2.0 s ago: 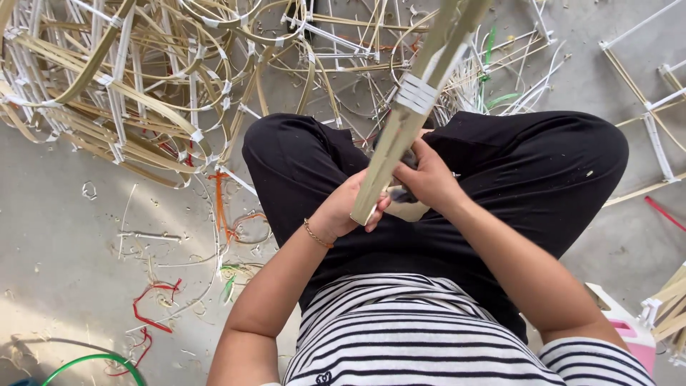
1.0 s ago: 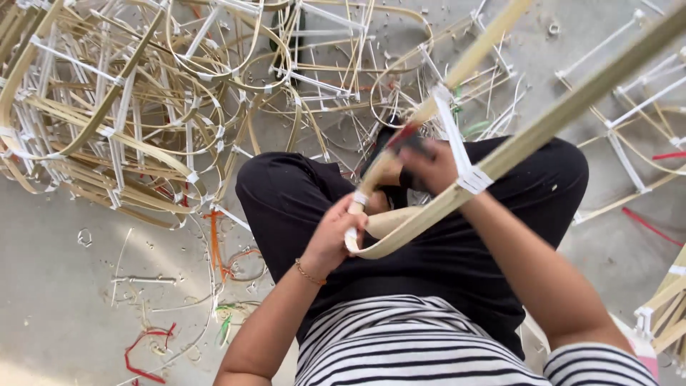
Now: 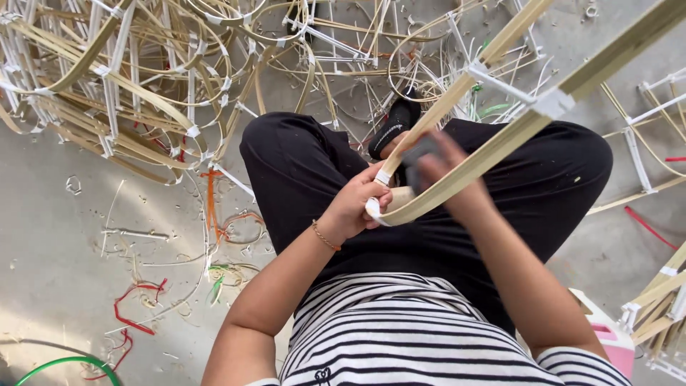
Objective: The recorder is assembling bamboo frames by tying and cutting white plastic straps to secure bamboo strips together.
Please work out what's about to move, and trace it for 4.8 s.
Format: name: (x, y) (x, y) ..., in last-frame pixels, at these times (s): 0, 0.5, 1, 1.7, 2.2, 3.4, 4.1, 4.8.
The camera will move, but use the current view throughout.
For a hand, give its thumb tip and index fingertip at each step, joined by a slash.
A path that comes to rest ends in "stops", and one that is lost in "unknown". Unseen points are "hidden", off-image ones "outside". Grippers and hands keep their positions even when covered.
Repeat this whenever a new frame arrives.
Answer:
U-shaped bamboo frame with white crossbars: (514, 91) (487, 106) outside stops
U-shaped bamboo frame with white crossbars: (463, 48) (463, 48) (463, 48) (463, 48) (463, 48) (417, 95) (423, 130) (428, 129)
dark gray work glove: (420, 161) (412, 154) (650, 283) (663, 333) stops
left hand: (387, 191)/(401, 160) (389, 210)/(401, 188) (170, 73)/(156, 62) (308, 93)/(299, 94) (321, 105)/(310, 105) (375, 79)/(363, 63) (356, 121)/(352, 93) (346, 128)/(359, 114)
right hand: (422, 160)/(421, 135) (406, 157)/(406, 144) (650, 257)/(648, 263) (605, 276)/(634, 274) (470, 121)/(474, 107) (452, 199)/(481, 198) (502, 119)/(482, 110) (495, 129)/(478, 116)

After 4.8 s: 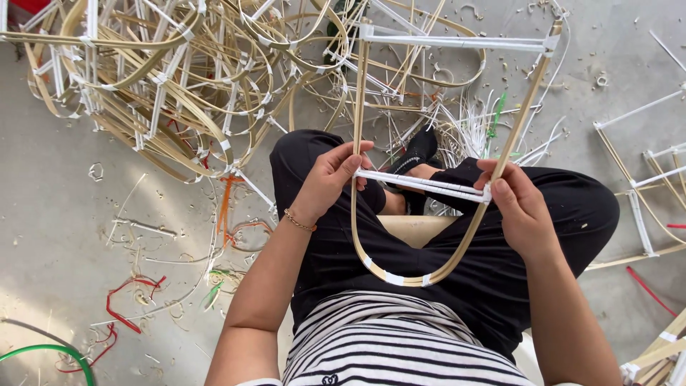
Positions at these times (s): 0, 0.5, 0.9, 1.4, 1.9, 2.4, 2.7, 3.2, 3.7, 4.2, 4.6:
U-shaped bamboo frame with white crossbars: (427, 172) (425, 178) (441, 191) (470, 204) (413, 174) (417, 179) (414, 179) (413, 172) (443, 133) (470, 130) (508, 176)
left hand: (357, 157)/(371, 146) (360, 162)/(373, 151) (399, 222)/(400, 189) (426, 250)/(421, 208) (385, 153)/(382, 135) (389, 154)/(387, 133) (389, 150)/(386, 132) (361, 152)/(363, 129) (372, 135)/(405, 136) (380, 134)/(392, 161) (414, 186)/(411, 196)
right hand: (495, 181)/(480, 166) (512, 185)/(496, 161) (520, 177)/(500, 158) (514, 175)/(495, 158) (453, 206)/(473, 159) (455, 207)/(475, 183) (454, 207)/(473, 186) (466, 219)/(467, 181) (504, 141)/(491, 159) (542, 132)/(512, 126) (559, 129)/(540, 130)

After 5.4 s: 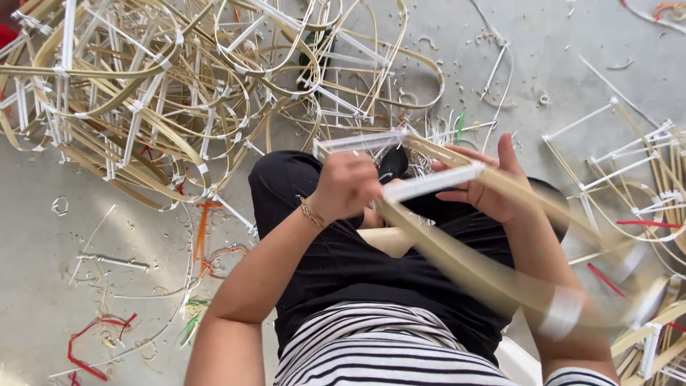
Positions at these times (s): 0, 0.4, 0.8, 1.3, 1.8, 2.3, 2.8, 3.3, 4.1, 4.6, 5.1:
U-shaped bamboo frame with white crossbars: (450, 198) (428, 159) (440, 166) (418, 180) (312, 174) (332, 217) (334, 223) (359, 302) (356, 329) (360, 332) (350, 326)
red-handled pruning shears: hidden hidden hidden hidden hidden (475, 280) (501, 274) (503, 282) (480, 286) (480, 287) (458, 278)
left hand: (379, 181)/(368, 182) (370, 90)/(330, 39) (380, 103)/(382, 68) (358, 94)/(367, 100) (354, 48)/(354, 42) (375, 165)/(372, 177) (368, 189)/(363, 204) (432, 219)/(442, 225) (444, 248)/(456, 243) (449, 252)/(453, 253) (432, 249)/(436, 250)
right hand: (506, 135)/(445, 148) (497, 145)/(497, 106) (528, 161)/(509, 133) (482, 214)/(472, 189) (594, 231)/(607, 208) (484, 281)/(490, 286) (512, 292)/(514, 284) (481, 315)/(521, 261) (473, 335)/(470, 276) (472, 333)/(477, 269) (455, 311)/(452, 272)

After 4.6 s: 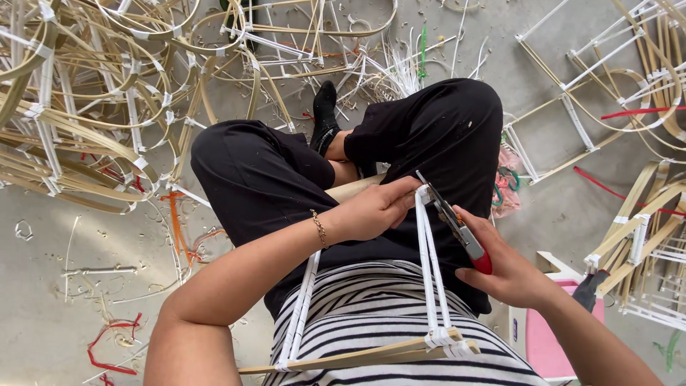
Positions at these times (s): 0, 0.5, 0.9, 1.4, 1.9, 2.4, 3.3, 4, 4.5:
U-shaped bamboo frame with white crossbars: (338, 300) (331, 295) (327, 273) (334, 278) (326, 283) (265, 226) (259, 266) (260, 234) (291, 236)
red-handled pruning shears: (459, 227) (439, 220) (447, 185) (443, 117) (457, 180) (440, 228) (431, 213) (443, 227) (500, 219)
left hand: (417, 199)/(425, 197) (402, 198)/(410, 197) (367, 161)/(378, 142) (334, 189)/(356, 175) (387, 179)/(386, 192) (326, 166)/(333, 143) (383, 272)/(371, 259) (359, 202)/(376, 179) (313, 115)/(326, 80)
right hand: (458, 275)/(455, 208) (442, 253)/(435, 214) (438, 231)/(436, 207) (404, 173)/(402, 138) (454, 229)/(444, 190) (459, 254)/(460, 210) (399, 254)/(425, 276) (450, 262)/(466, 204) (480, 265)/(470, 234)

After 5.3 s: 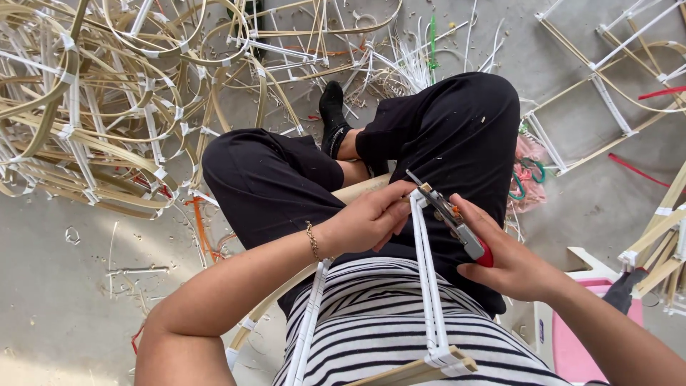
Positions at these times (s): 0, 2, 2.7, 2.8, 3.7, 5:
U-shaped bamboo frame with white crossbars: (343, 316) (143, 133) hidden hidden hidden hidden
U-shaped bamboo frame with white crossbars: (611, 105) (611, 105) (611, 105) (611, 105) (663, 130) (390, 116)
red-handled pruning shears: (456, 222) hidden (491, 208) hidden hidden hidden
left hand: (410, 207)/(426, 198) (174, 195)/(190, 186) (234, 138)/(229, 135) (231, 138)/(226, 136) (314, 128)/(299, 88) (320, 138)/(329, 121)

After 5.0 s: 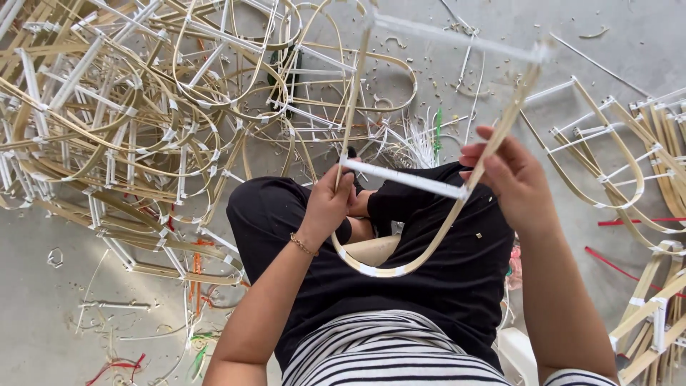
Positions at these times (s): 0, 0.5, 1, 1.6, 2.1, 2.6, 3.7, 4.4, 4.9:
U-shaped bamboo frame with white crossbars: (413, 166) (409, 194) (401, 209) (242, 176) (337, 279) (364, 280) (356, 301) (362, 330) (368, 330)
red-handled pruning shears: hidden hidden hidden hidden hidden hidden (458, 238) (474, 271) (474, 268)
left hand: (353, 176)/(361, 163) (350, 159)/(345, 117) (326, 140)/(342, 127) (337, 109)/(347, 114) (367, 214)/(370, 218) (367, 190)/(397, 214) (397, 217)/(400, 233) (421, 236)/(408, 258) (430, 247)/(413, 272)
right hand: (485, 157)/(479, 133) (488, 171)/(474, 148) (469, 224)/(468, 191) (579, 206)/(591, 183) (481, 261)/(496, 250) (466, 254)/(463, 243) (462, 270)/(494, 226) (477, 316)/(467, 261) (480, 312)/(469, 250)

